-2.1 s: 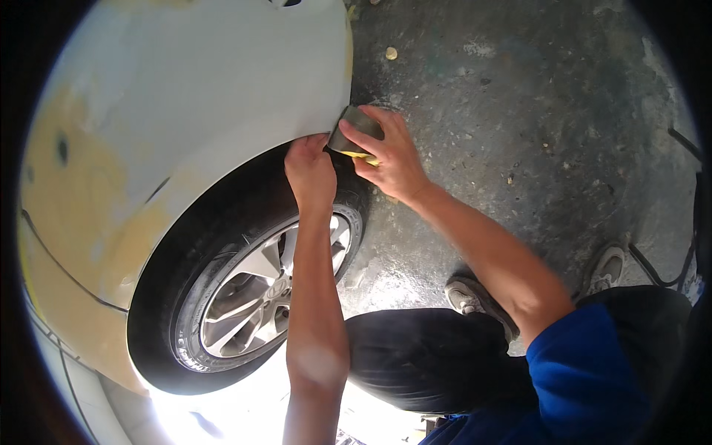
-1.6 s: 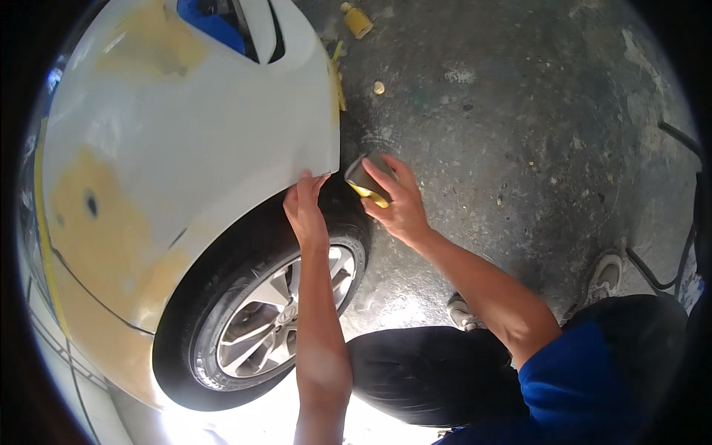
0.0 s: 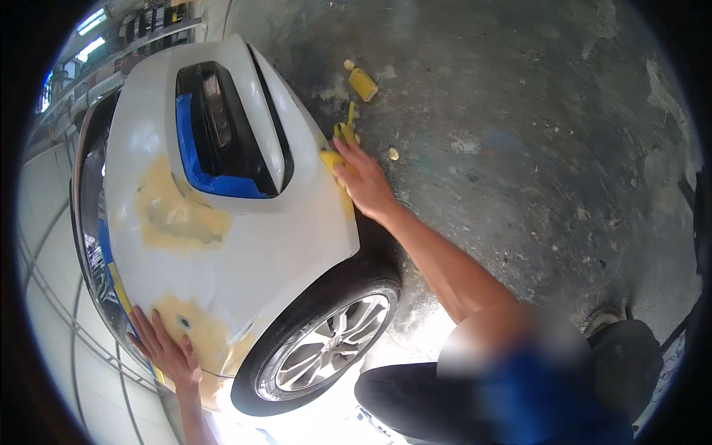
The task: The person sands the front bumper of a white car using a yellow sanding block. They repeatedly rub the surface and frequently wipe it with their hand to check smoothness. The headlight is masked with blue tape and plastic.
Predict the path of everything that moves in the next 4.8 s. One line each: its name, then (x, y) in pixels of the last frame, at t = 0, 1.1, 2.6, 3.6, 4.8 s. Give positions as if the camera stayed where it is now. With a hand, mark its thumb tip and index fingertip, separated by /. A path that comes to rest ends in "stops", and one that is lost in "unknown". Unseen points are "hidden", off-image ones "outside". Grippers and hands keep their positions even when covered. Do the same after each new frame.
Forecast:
sanding block with yellow sandpaper: (337, 165) (326, 128) (333, 176) (327, 138) (327, 151)
left hand: (182, 336)/(151, 308) (182, 338)/(150, 310) (186, 338)/(153, 312) (191, 348)/(156, 322) unknown
right hand: (333, 170)/(336, 140) (322, 129)/(323, 115) (332, 192)/(320, 166) (309, 120)/(304, 98) (320, 150)/(323, 126)

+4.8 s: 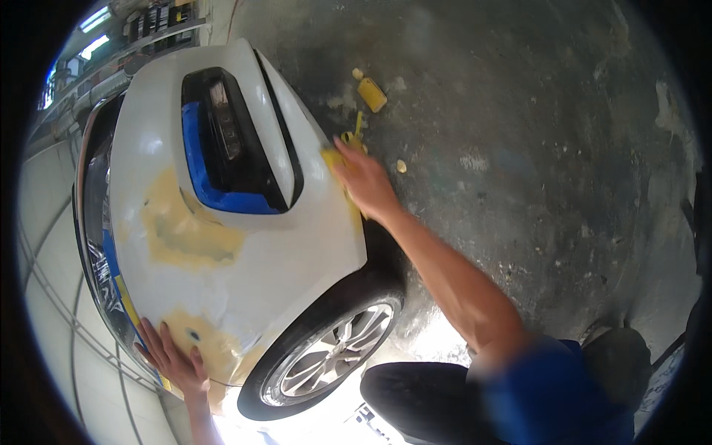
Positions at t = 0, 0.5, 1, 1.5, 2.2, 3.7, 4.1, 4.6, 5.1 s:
sanding block with yellow sandpaper: (338, 165) (363, 181) (367, 229) (350, 184) (431, 259) (345, 167) (349, 144) (351, 200) (340, 161)
right hand: (332, 164)/(335, 138) (345, 153)/(342, 145) (357, 216)/(363, 198) (339, 182)/(346, 154) (423, 258)/(430, 240) (338, 172)/(341, 142) (341, 158)/(343, 131) (345, 214)/(337, 188) (341, 182)/(334, 155)

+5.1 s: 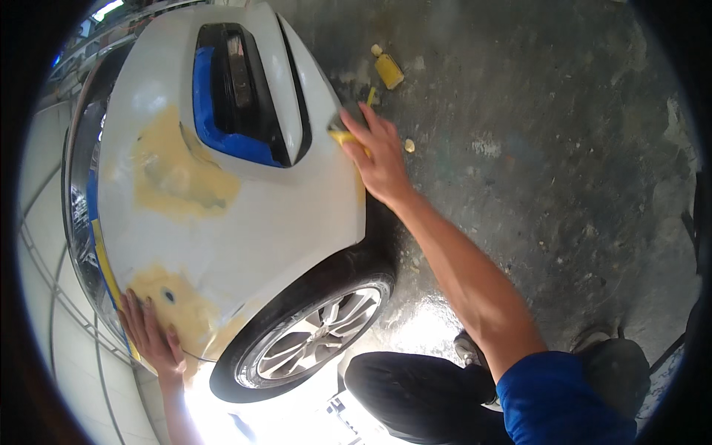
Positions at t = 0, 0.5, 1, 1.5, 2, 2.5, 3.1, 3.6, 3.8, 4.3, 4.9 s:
sanding block with yellow sandpaper: (347, 130) (337, 93) (361, 197) (359, 162) (381, 193) (402, 219) (424, 210) (403, 200) (394, 199) (396, 193) (431, 182)
left hand: (167, 329)/(142, 296) (165, 328)/(141, 295) (165, 327)/(142, 296) (168, 324)/(145, 295) (175, 322)/(153, 294) (204, 202)/(156, 169) (346, 269)/(316, 237) (248, 217)/(201, 184) (269, 233)/(224, 201) (279, 226)/(236, 192) (384, 255)/(361, 220)
right hand: (346, 153)/(343, 123) (333, 106)/(334, 83) (351, 211)/(367, 180) (350, 170)/(360, 139) (375, 177)/(384, 156) (397, 202)/(404, 187) (415, 195)/(419, 180) (396, 185)/(407, 166) (387, 182)/(399, 160) (387, 181)/(392, 159) (398, 156)/(434, 129)

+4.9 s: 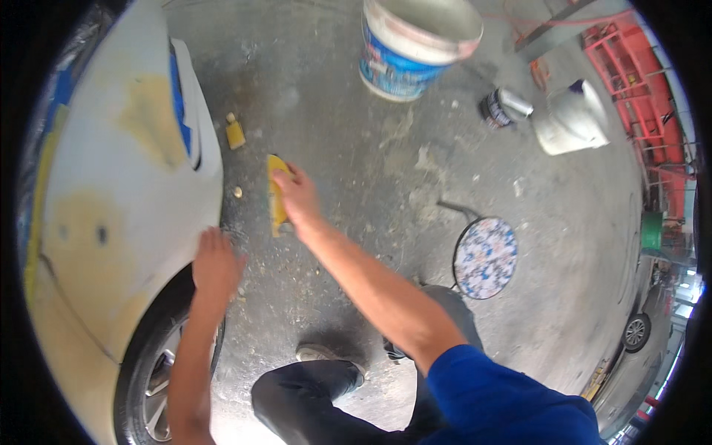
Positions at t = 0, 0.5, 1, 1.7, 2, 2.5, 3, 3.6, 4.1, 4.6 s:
sanding block with yellow sandpaper: (279, 192) (434, 32) (357, 4) hidden outside outside outside (51, 104) (202, 17) (202, 77)
left hand: (238, 256)/(218, 232) (148, 234)/(144, 202) (143, 231)/(125, 181) (99, 245)/(87, 192) (97, 248)/(71, 202) (114, 144)/(93, 102) (116, 135)/(95, 96) unknown
right hand: (270, 172)/(281, 165) (415, 24)/(418, 15) (417, 56)/(403, 46) unknown

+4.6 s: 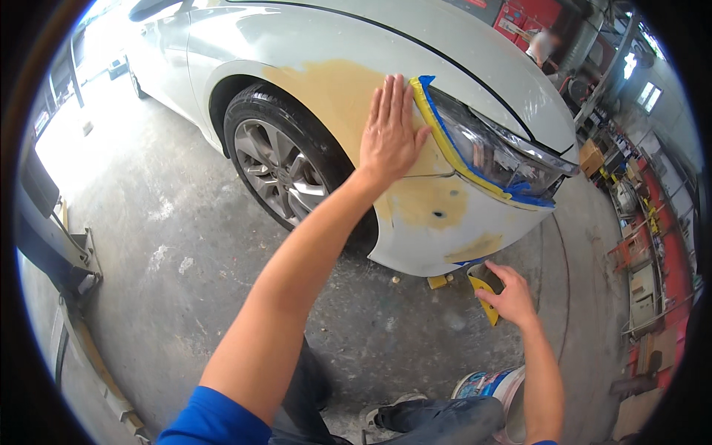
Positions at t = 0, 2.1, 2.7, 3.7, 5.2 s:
sanding block with yellow sandpaper: (485, 291) (471, 328) (468, 331) (468, 334) (443, 315)
left hand: (430, 127)/(406, 85) (315, 61)/(276, 67) (401, 160)/(362, 130) (337, 58)/(299, 43) (409, 124)/(401, 80)
right hand: (478, 295)/(489, 264) (463, 330)/(473, 305) (460, 334)/(472, 307) (460, 336)/(471, 309) (435, 316)/(449, 288)

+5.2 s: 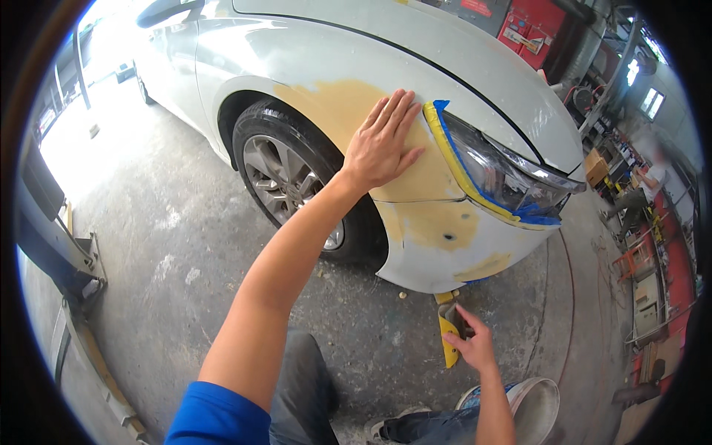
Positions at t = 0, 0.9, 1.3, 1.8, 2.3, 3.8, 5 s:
sanding block with yellow sandpaper: (451, 333) (396, 98) (380, 81) (336, 70) (394, 130) (417, 210) (380, 174)
left hand: (421, 147)/(415, 102) (327, 240)/(311, 220) (316, 240)/(303, 224) (304, 240)/(292, 227) (306, 238)/(294, 225) (332, 224)/(318, 211) (321, 229)/(309, 216)
right hand: (443, 334)/(457, 307) (386, 124)/(395, 94) (374, 104)/(382, 76) (336, 91)/(330, 67) (405, 166)/(383, 139) (421, 222)/(404, 212) (395, 197)/(377, 190)

